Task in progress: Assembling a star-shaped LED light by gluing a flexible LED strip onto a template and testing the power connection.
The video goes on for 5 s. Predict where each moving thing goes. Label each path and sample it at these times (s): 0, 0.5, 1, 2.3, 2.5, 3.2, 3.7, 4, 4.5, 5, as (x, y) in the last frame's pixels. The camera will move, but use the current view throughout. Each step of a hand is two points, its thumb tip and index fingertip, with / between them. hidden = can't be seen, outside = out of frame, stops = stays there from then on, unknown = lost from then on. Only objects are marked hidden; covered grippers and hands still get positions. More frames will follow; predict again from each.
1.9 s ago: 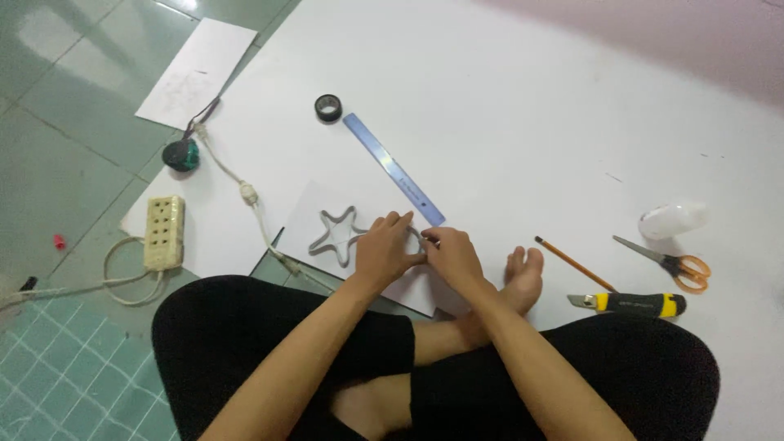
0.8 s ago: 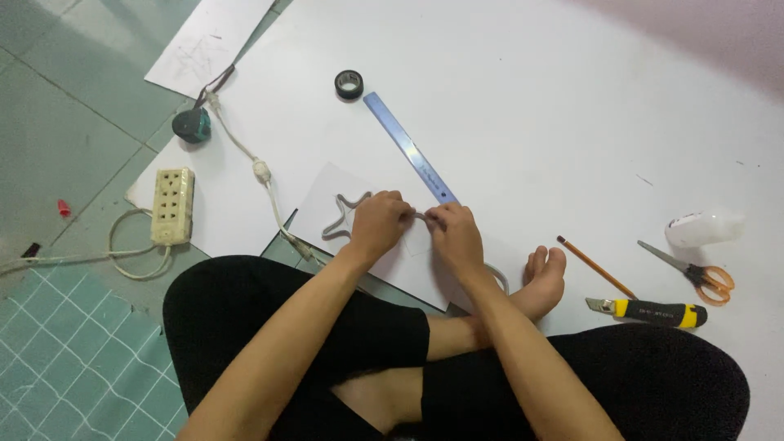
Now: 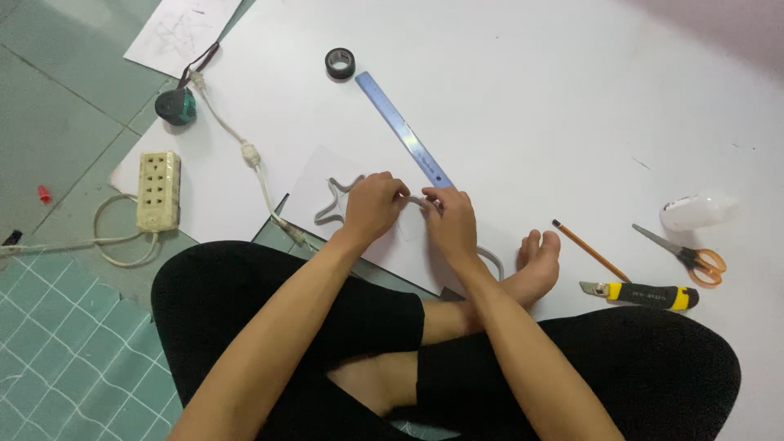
white template board: (386, 235) (379, 199) (374, 185) (386, 158) (387, 169) (368, 175) (374, 172) (373, 168) (368, 179) (346, 178)
flexible LED strip bent into a star: (415, 200) (411, 171) (401, 149) (419, 128) (421, 135) (398, 140) (403, 134) (401, 132) (397, 144) (374, 149)
left hand: (403, 201)/(404, 197) (393, 176)/(394, 170) (385, 156)/(387, 148) (302, 134)/(301, 135) (304, 142)/(303, 141) (293, 129)/(281, 149) (311, 133)/(286, 147) (308, 133)/(285, 148) (310, 142)/(284, 159) (260, 127)/(252, 148)
right hand: (424, 203)/(424, 194) (430, 189)/(439, 179) (437, 183)/(452, 170) (469, 185)/(492, 166) (475, 191)/(484, 175) (453, 195)/(462, 184) (458, 187)/(471, 175) (461, 183)/(471, 173) (445, 197)/(456, 186) (435, 194)/(438, 189)

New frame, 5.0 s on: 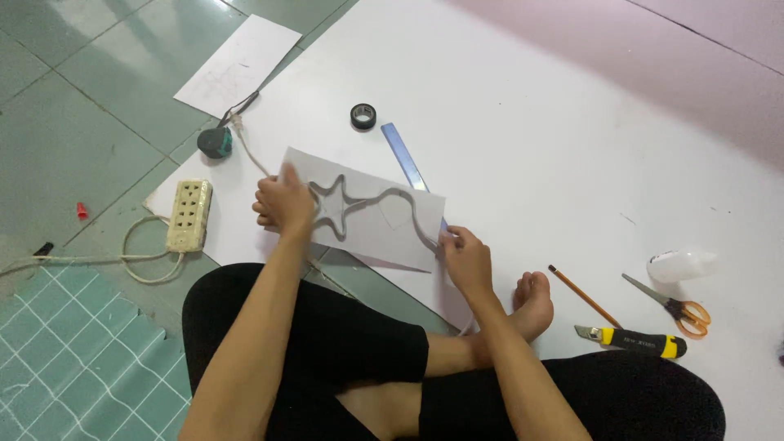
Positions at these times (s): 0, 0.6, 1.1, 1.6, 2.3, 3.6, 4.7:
white template board: (364, 214) (371, 214) (395, 225) (406, 229) (389, 241) (402, 243) (409, 221)
flexible LED strip bent into a star: (390, 191) (397, 189) (431, 198) (431, 201) (426, 214) (423, 211) (431, 196)
left hand: (291, 165)/(280, 183) (286, 167)/(288, 182) (372, 197)/(350, 184) (397, 225)/(397, 208) (415, 218)/(421, 206) (409, 230)/(418, 208) (366, 205)/(361, 191)
right hand: (444, 235)/(446, 230) (462, 212)/(472, 205) (460, 237)/(467, 228) (463, 237)/(461, 233) (442, 247)/(442, 240) (450, 242)/(444, 238) (474, 227)/(468, 224)

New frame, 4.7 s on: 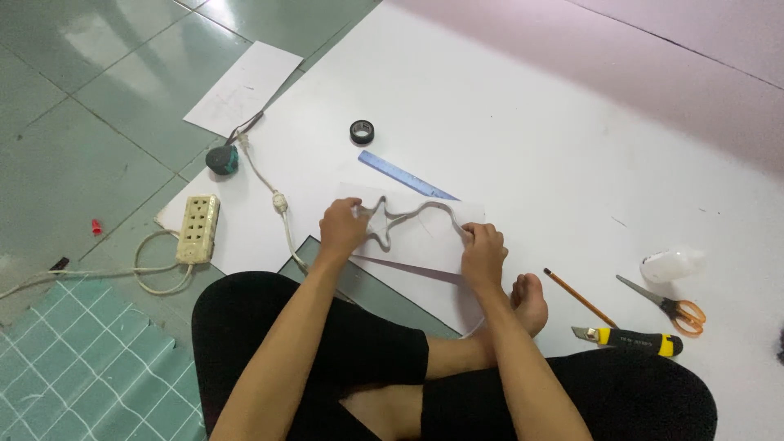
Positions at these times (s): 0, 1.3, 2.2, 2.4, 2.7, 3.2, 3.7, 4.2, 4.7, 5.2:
white glue bottle: (670, 265) (670, 265) (673, 268) (674, 268) (667, 264) (512, 215) (437, 243) (447, 239) (455, 240) (427, 227)
left hand: (365, 215)/(360, 202) (402, 220)/(383, 193) (398, 210)/(385, 192) (397, 211)/(386, 191) (397, 209)/(384, 191) (401, 206)/(392, 191) (412, 209)/(405, 202) (400, 204)/(398, 200) (438, 265)/(441, 224) (429, 253)/(420, 217)
right hand: (469, 233)/(464, 230) (596, 261)/(598, 244) (656, 252)/(704, 269) (663, 252)/(709, 264) (658, 241)/(684, 254) (495, 218)/(525, 200) (420, 248)/(439, 233) (429, 247)/(450, 231) (435, 244)/(460, 235) (470, 239)/(477, 233)

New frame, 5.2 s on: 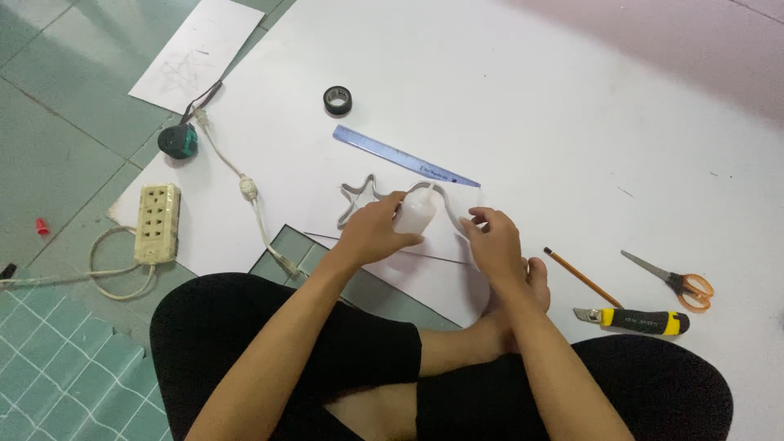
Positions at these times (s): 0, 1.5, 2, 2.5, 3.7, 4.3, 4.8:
white glue bottle: (415, 212) (416, 225) stops
right hand: (464, 220)/(471, 212) (456, 226)/(458, 223) stops

